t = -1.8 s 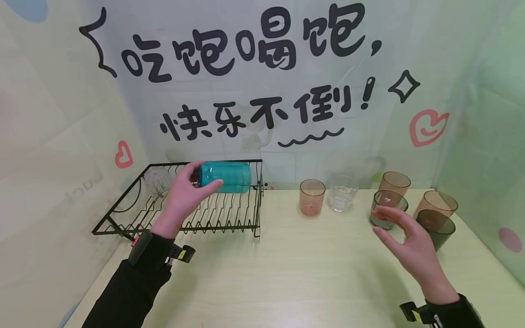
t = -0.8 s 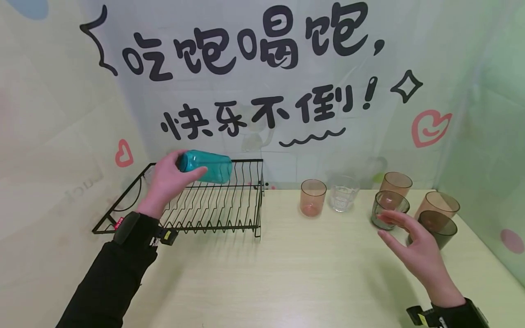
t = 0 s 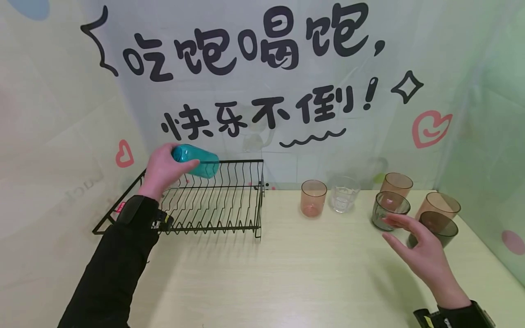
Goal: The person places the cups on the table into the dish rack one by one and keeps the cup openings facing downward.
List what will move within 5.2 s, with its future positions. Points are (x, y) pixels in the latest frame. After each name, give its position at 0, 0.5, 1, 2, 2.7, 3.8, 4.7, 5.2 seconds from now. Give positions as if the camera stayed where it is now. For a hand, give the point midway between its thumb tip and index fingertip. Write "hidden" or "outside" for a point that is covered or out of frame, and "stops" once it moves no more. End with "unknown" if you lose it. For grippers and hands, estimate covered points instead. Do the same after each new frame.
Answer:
teal plastic cup: (196, 161) (191, 165) (189, 165) (188, 173) (189, 176) (192, 179) (184, 174) (184, 174)
left hand: (189, 154) (185, 157) (184, 158) (183, 167) (184, 170) (188, 170) (193, 162) (198, 159)
right hand: (375, 224) (375, 227) (374, 230) (384, 229) (386, 230) (394, 229) (399, 224) (403, 222)

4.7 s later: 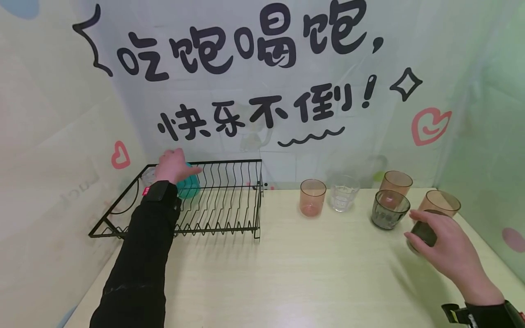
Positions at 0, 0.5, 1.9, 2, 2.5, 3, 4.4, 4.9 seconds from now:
left hand: (191, 162) (195, 160) (212, 170) (213, 172) (220, 177) (227, 183) (246, 195) (249, 197)
right hand: (399, 223) (403, 221) (412, 220) (412, 221) (413, 225) (412, 226) (416, 232) (411, 234)

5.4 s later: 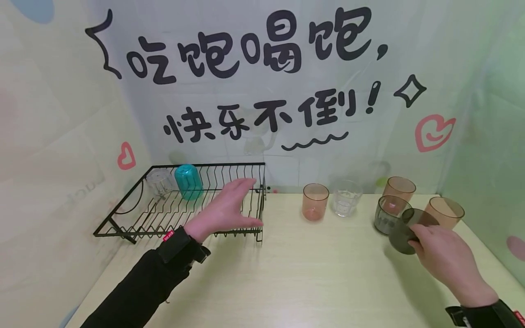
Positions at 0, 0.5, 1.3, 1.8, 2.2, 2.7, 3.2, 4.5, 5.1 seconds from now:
tall dark gray cup: (410, 231) (395, 220) (376, 205) (362, 196) (357, 190) (345, 184) (336, 183) (316, 186) (312, 188)
left hand: (256, 199) (260, 199) (266, 196) (269, 193) (270, 190) unknown
right hand: (402, 236) (385, 224) (371, 214) (360, 207) (357, 204) (348, 198) (339, 196) (323, 197) (319, 198)

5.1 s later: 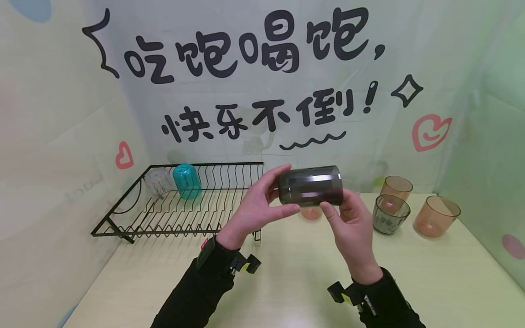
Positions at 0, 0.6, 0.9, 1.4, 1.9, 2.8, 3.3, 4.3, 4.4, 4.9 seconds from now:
tall dark gray cup: (310, 187) (308, 187) (308, 187) (307, 187) (306, 186) (297, 183) (289, 181) (275, 179) (272, 180) (262, 178)
left hand: (290, 185) (289, 184) (289, 185) (289, 184) (288, 183) (279, 180) (272, 179) (262, 176) (259, 177) (250, 175)
right hand: (317, 197) (315, 197) (315, 196) (315, 196) (321, 194) (332, 196) (337, 198) (351, 202) (351, 203) (356, 207)

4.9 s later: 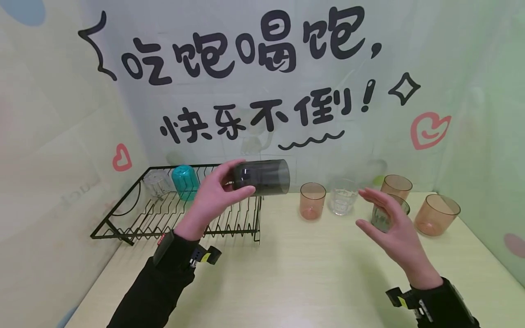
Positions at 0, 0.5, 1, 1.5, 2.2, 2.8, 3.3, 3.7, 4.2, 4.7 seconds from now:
tall dark gray cup: (260, 178) hidden hidden hidden (228, 159) (221, 168) (216, 173) (215, 176) (217, 178) (216, 180)
left hand: (247, 174) (240, 170) (229, 166) (222, 160) (217, 160) (212, 168) (207, 172) (209, 176) (210, 179) (211, 180)
right hand: (353, 205) (359, 205) (365, 208) (372, 209) (377, 209) (381, 209) (382, 210) (385, 212) (386, 213) (381, 212)

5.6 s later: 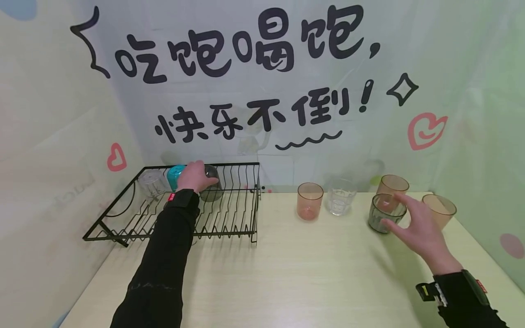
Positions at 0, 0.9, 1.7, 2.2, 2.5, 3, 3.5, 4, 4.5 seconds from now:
left hand: (209, 175) (213, 168) (227, 171) (234, 174) (237, 176) (242, 179) (247, 186) (249, 190) (252, 193)
right hand: (380, 207) (379, 204) (377, 205) (374, 207) (371, 208) (371, 212) stops

